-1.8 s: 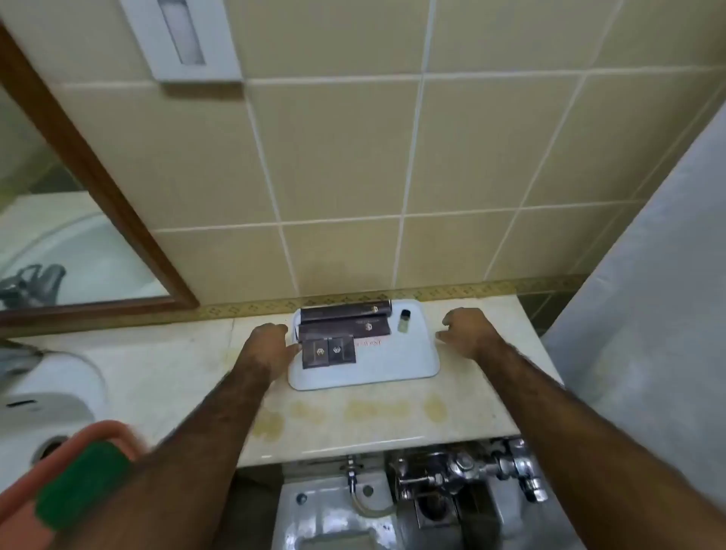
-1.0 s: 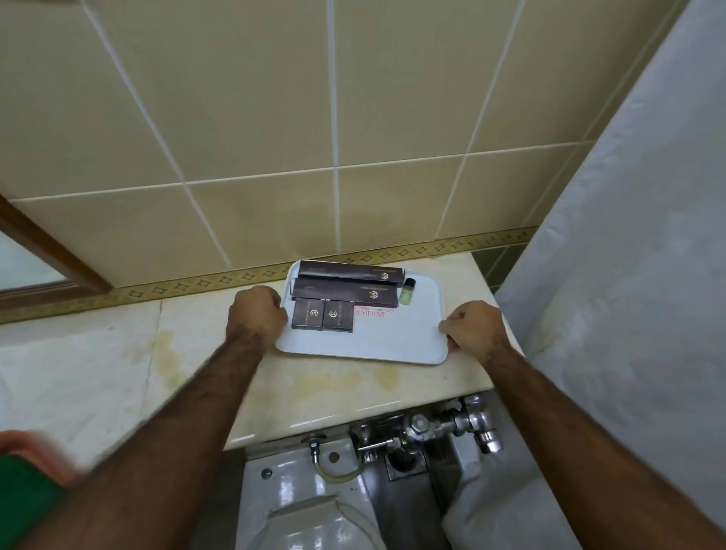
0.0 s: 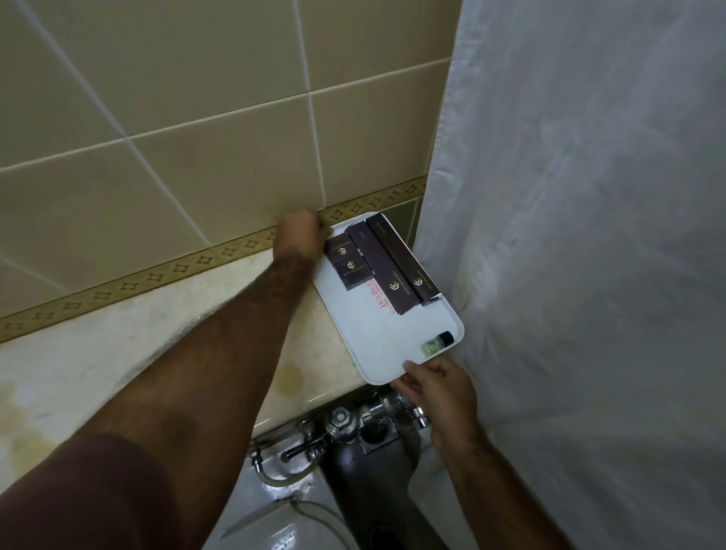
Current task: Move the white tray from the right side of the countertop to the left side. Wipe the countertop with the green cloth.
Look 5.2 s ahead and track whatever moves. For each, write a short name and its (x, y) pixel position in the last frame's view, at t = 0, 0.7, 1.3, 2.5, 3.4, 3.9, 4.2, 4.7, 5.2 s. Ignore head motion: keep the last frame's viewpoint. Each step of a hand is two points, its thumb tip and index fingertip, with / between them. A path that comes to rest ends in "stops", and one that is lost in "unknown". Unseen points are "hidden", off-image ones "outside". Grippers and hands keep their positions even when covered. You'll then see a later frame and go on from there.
white tray with toiletries: (386, 298) (396, 278) stops
green cloth: outside outside outside outside outside (37, 475) outside (99, 464) (203, 363)
left hand: (328, 231)/(322, 232) (178, 282)/(138, 243) outside outside (69, 439)/(26, 423) (123, 446)/(90, 418) (69, 405)/(18, 397) (29, 398)/(17, 378) (41, 409)/(14, 386)
right hand: (411, 366)/(416, 373) (230, 300)/(260, 233) outside outside (123, 342)/(118, 313) (122, 342)/(117, 314) (127, 335)/(119, 315) (100, 399)/(116, 366) (174, 355)/(213, 303)

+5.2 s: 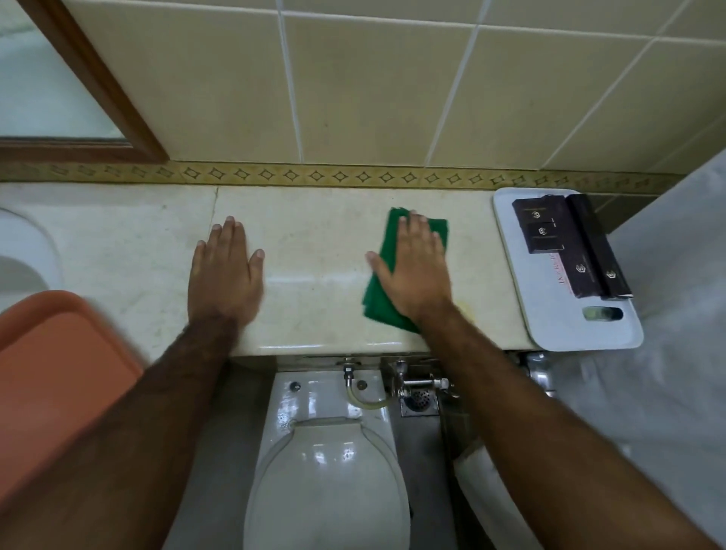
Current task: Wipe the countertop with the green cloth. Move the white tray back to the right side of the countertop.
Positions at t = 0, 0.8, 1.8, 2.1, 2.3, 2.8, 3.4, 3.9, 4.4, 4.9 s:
green cloth: (405, 269) (455, 335) (390, 283) (356, 287) (365, 288) (268, 259) (208, 256) (178, 262) stops
left hand: (256, 252)/(235, 225) (255, 251)/(234, 224) (257, 252)/(235, 225) (269, 236)/(249, 223) (350, 254)/(325, 231) (224, 230)/(204, 224) (145, 238)/(110, 225) (408, 218)/(377, 169) (522, 201)/(509, 190) (492, 203)/(494, 190)
right hand: (373, 252)/(409, 221) (427, 319)/(470, 296) (343, 267)/(372, 232) (370, 280)/(385, 259) (390, 316)/(407, 315) (300, 268)/(306, 252) (230, 258)/(246, 234) (499, 254)/(541, 223) (594, 343)/(649, 338) (589, 354)/(582, 365)

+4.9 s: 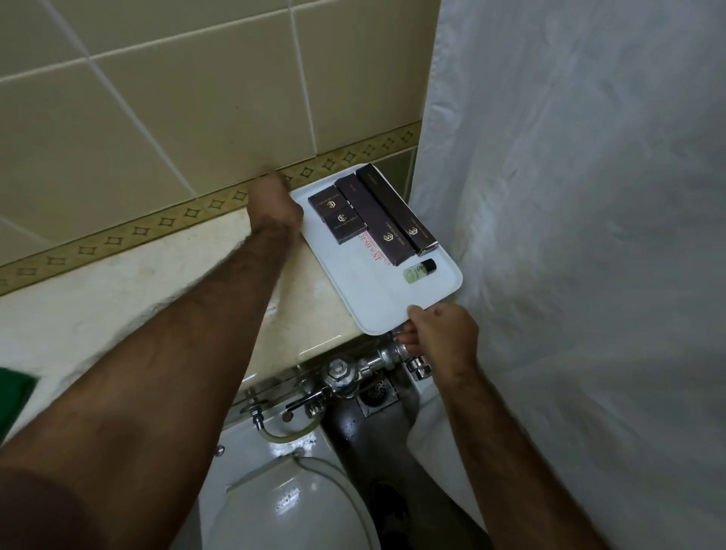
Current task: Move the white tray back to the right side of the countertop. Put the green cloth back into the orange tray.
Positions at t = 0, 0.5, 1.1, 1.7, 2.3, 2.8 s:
white tray with toiletries: (377, 248) (290, 271) (166, 296) (156, 289) stops
green cloth: (12, 397) (12, 397) (12, 397) (12, 397) (24, 375) outside
left hand: (282, 205)/(284, 191) (170, 295)/(171, 301) (55, 375)/(55, 385) outside outside outside
right hand: (413, 315)/(408, 329) (380, 278)/(388, 291) (249, 256)/(268, 260) (134, 264)/(136, 232) outside outside

